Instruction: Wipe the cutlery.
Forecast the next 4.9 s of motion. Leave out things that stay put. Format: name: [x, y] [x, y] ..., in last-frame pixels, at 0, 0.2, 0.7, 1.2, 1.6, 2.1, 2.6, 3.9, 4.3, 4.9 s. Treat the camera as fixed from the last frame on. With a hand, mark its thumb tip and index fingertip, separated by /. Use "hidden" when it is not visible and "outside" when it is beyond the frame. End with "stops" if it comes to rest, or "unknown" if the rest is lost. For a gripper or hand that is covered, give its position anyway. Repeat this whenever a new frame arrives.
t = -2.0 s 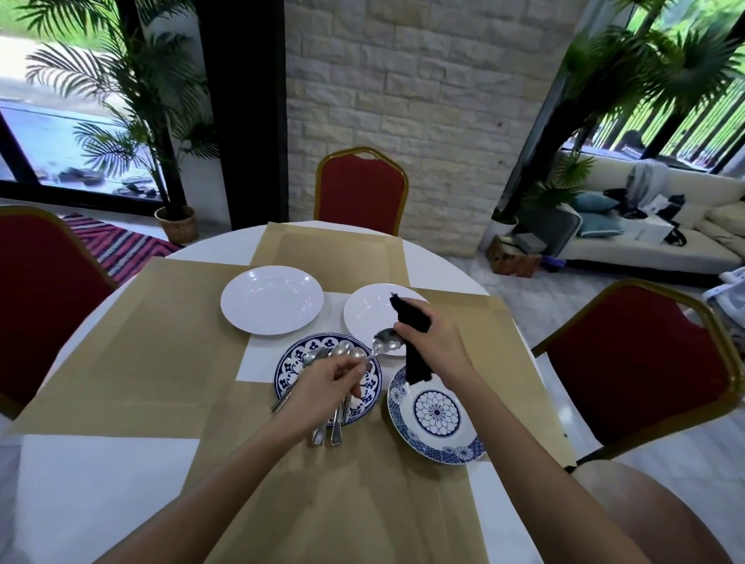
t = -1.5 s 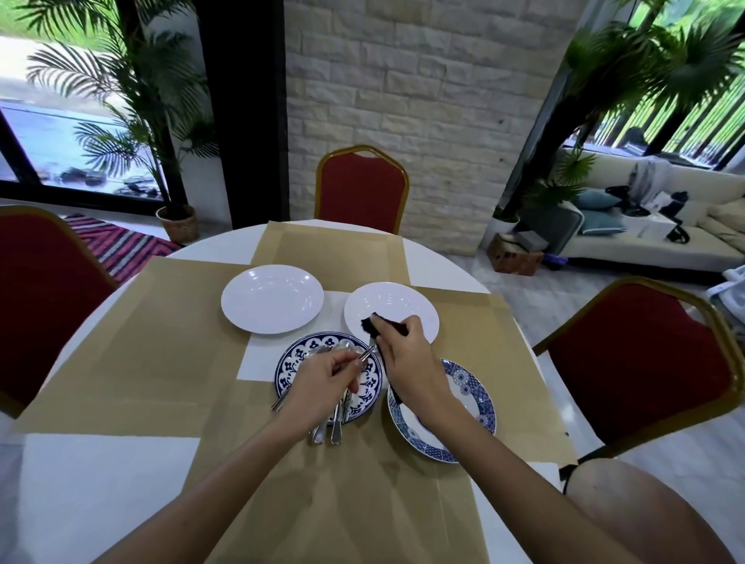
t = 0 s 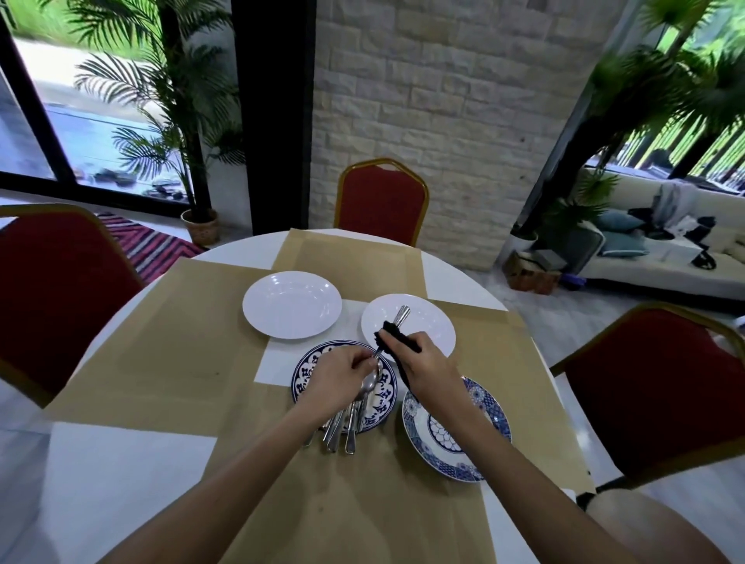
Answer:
black cloth: [397, 342] [408, 331] [417, 342] [432, 365] [430, 331] [419, 347] [410, 366] [433, 475] [486, 473] [482, 459]
silver spoon: [384, 345] [386, 346] [394, 348] [411, 360] [409, 358] [404, 356] [408, 356] [394, 389] [423, 424] [442, 436]
left hand: [371, 354]/[376, 353] [372, 357]/[374, 353] [377, 360]/[382, 357] [379, 406]/[381, 382] [384, 385]/[393, 378] [380, 378]/[388, 372] [382, 379]/[389, 367] [395, 387]/[394, 389] [431, 412]/[423, 424] [448, 428]/[438, 432]
right hand: [400, 364]/[381, 329] [405, 350]/[392, 317] [416, 349]/[403, 321] [421, 343]/[425, 343] [427, 337]/[434, 310] [421, 367]/[408, 329] [416, 391]/[396, 350] [401, 437]/[406, 441] [473, 423]/[475, 424] [482, 451]/[489, 434]

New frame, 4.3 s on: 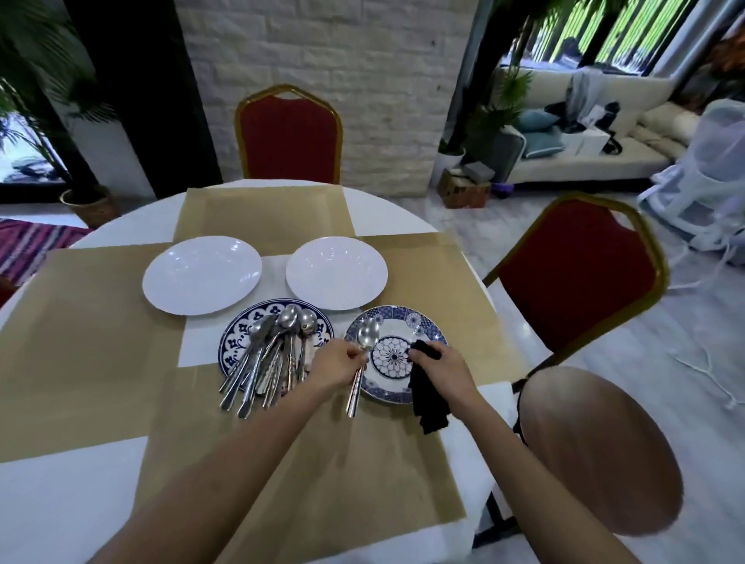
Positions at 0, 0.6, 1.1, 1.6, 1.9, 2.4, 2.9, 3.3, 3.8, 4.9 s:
black cloth: [426, 392] [425, 379] [416, 366] [323, 351] [322, 348] [328, 362] [312, 316] [306, 311] [325, 299] [337, 287]
silver spoon: [360, 364] [386, 368] [379, 361] stops
silver fork: hidden hidden hidden hidden hidden [284, 351] [277, 341] [276, 336] [272, 317] [271, 314]
left hand: [366, 351]/[362, 364] [390, 360]/[383, 365] [351, 351]/[353, 348] [291, 357]/[289, 354] [295, 358]/[284, 360] [288, 351]/[281, 368] [274, 341]/[292, 351] [270, 338]/[288, 351] [252, 315]/[282, 332] [259, 321]/[271, 342]
right hand: [408, 350]/[410, 351] [424, 372]/[428, 355] [417, 369]/[417, 351] [320, 343]/[322, 329] [323, 338]/[321, 326] [323, 338]/[320, 324] [314, 304]/[305, 281] [304, 299]/[297, 278] [327, 272]/[317, 254] [336, 254]/[327, 246]

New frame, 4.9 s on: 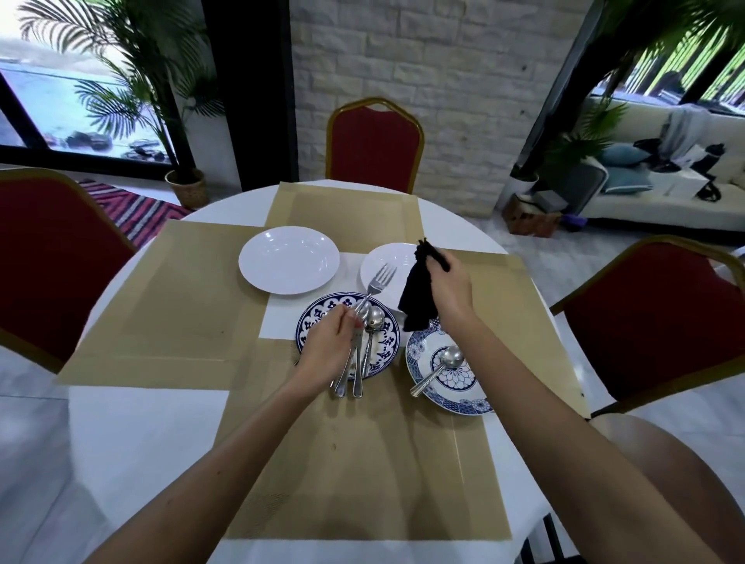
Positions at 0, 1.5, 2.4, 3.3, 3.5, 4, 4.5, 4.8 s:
black cloth: [419, 288] [415, 373] [416, 373] [443, 411] [480, 410] [509, 417] [497, 410] [449, 377]
silver fork: [362, 302] [381, 315] [380, 320] [405, 318] [421, 334] [472, 373] [476, 380] [456, 386]
left hand: [351, 307]/[357, 327] [374, 311]/[381, 310] [368, 309]/[373, 306] [389, 303]/[392, 303] [417, 312]/[420, 309] [460, 378]/[466, 372] [457, 368]/[462, 362] [372, 348]/[376, 340]
right hand: [424, 258]/[416, 250] [381, 336]/[380, 340] [379, 335]/[381, 338] [412, 378]/[412, 385] [458, 370]/[458, 378] [508, 378]/[507, 382] [498, 372]/[496, 375] [448, 344]/[446, 343]

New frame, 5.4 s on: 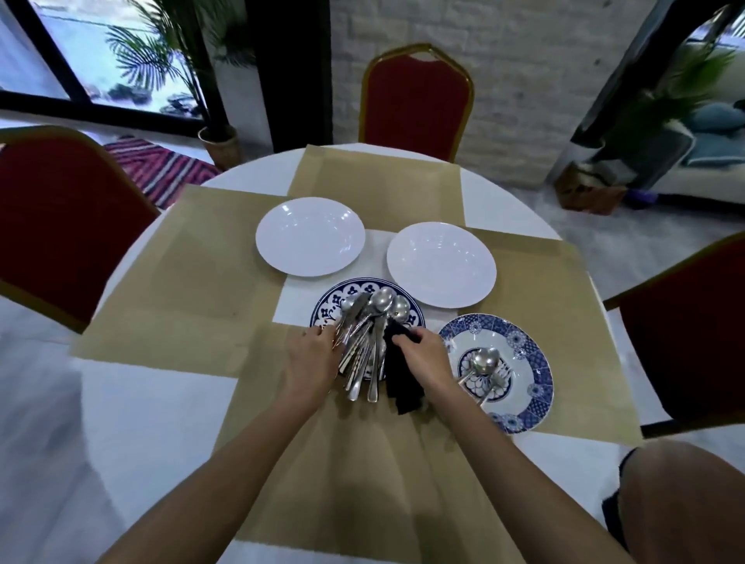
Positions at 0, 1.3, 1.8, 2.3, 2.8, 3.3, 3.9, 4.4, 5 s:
black cloth: [400, 370] [424, 301] [469, 286] [465, 265] [500, 270] [472, 292] [449, 286] [487, 315] [449, 388]
silver table knife: [343, 326] [392, 293] [397, 296] [407, 306] [403, 306] [406, 303] [405, 315] [396, 297] [396, 287]
left hand: [342, 340]/[332, 334] [384, 309]/[391, 323] [380, 310]/[396, 323] [389, 319]/[407, 329] [382, 321]/[401, 333] [375, 311]/[399, 332] [384, 325]/[390, 341] [380, 320]/[393, 336] [411, 305]/[410, 308]
right hand: [395, 335]/[393, 333] [436, 281]/[418, 282] [467, 277]/[485, 254] [459, 286]/[440, 271] [511, 255]/[510, 221] [475, 263]/[480, 246] [441, 301]/[444, 274] [492, 288]/[484, 264] [413, 347]/[414, 346]

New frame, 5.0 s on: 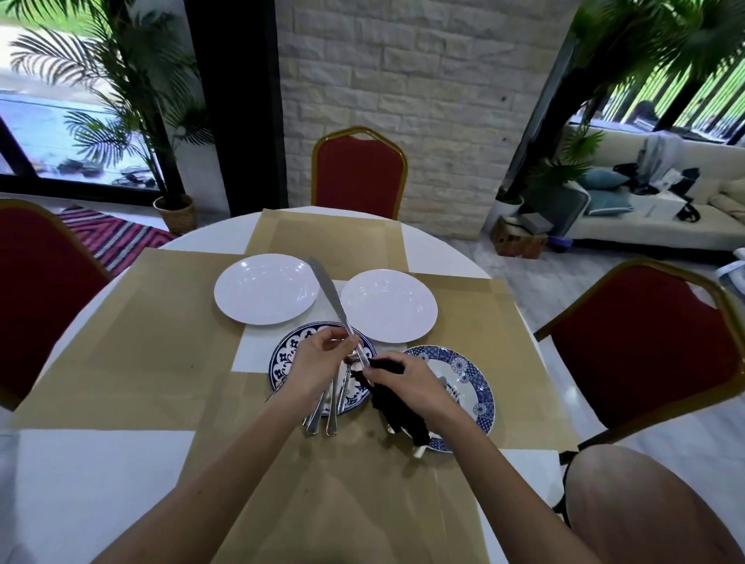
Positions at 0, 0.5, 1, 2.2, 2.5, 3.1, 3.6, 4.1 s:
black cloth: [396, 405] [409, 367] [370, 357] [383, 404] [378, 399] [468, 449] [495, 450] [482, 444]
silver table knife: [345, 321] [321, 333] [328, 332] [340, 328] [345, 328] [426, 359] [436, 406] [434, 410]
left hand: [358, 335]/[357, 338] [320, 316]/[324, 324] [333, 323]/[335, 328] [346, 318]/[346, 326] [351, 318]/[350, 327] [422, 354]/[425, 359] [434, 403]/[429, 405] [431, 401]/[426, 401]
right hand: [362, 371]/[363, 372] [392, 338]/[391, 328] [356, 352]/[364, 326] [369, 378]/[372, 390] [368, 374]/[367, 384] [461, 425]/[459, 428] [496, 425]/[494, 428] [487, 423]/[485, 420]

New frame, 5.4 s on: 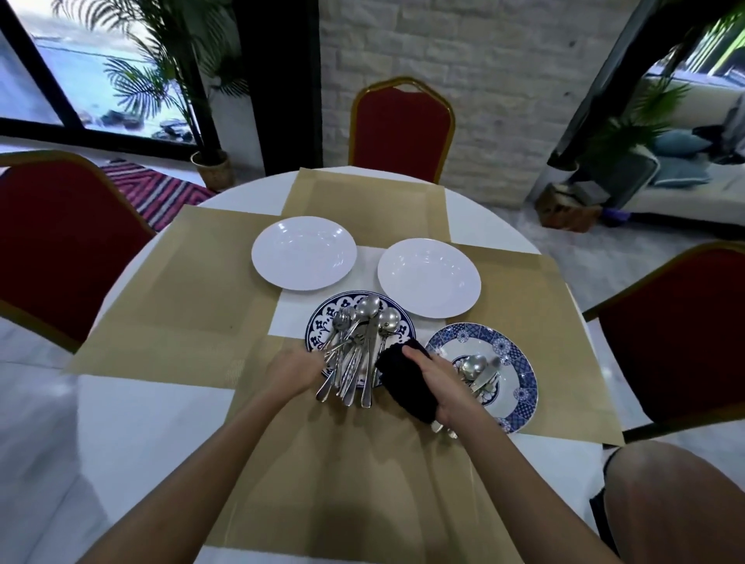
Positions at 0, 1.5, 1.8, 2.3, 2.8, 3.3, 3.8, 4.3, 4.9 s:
black cloth: [406, 381] [394, 286] [445, 280] [425, 292] [405, 308] [449, 358] [413, 385] [438, 327] [429, 332]
silver fork: [329, 352] [356, 326] [358, 322] [363, 311] [366, 331] [372, 328] [364, 292] [403, 329] [404, 335]
left hand: [315, 349]/[311, 363] [348, 325]/[360, 350] [338, 317]/[361, 350] [341, 313]/[354, 339] [351, 322]/[356, 331] [358, 311]/[350, 295] [379, 322]/[386, 329] [380, 338]/[388, 346] [380, 341]/[392, 345]
right hand: [401, 349]/[398, 355] [402, 314]/[385, 287] [447, 254]/[446, 235] [425, 265]/[419, 246] [394, 304]/[391, 291] [411, 347]/[417, 345] [388, 356]/[390, 354] [429, 331]/[431, 301] [428, 342]/[419, 314]

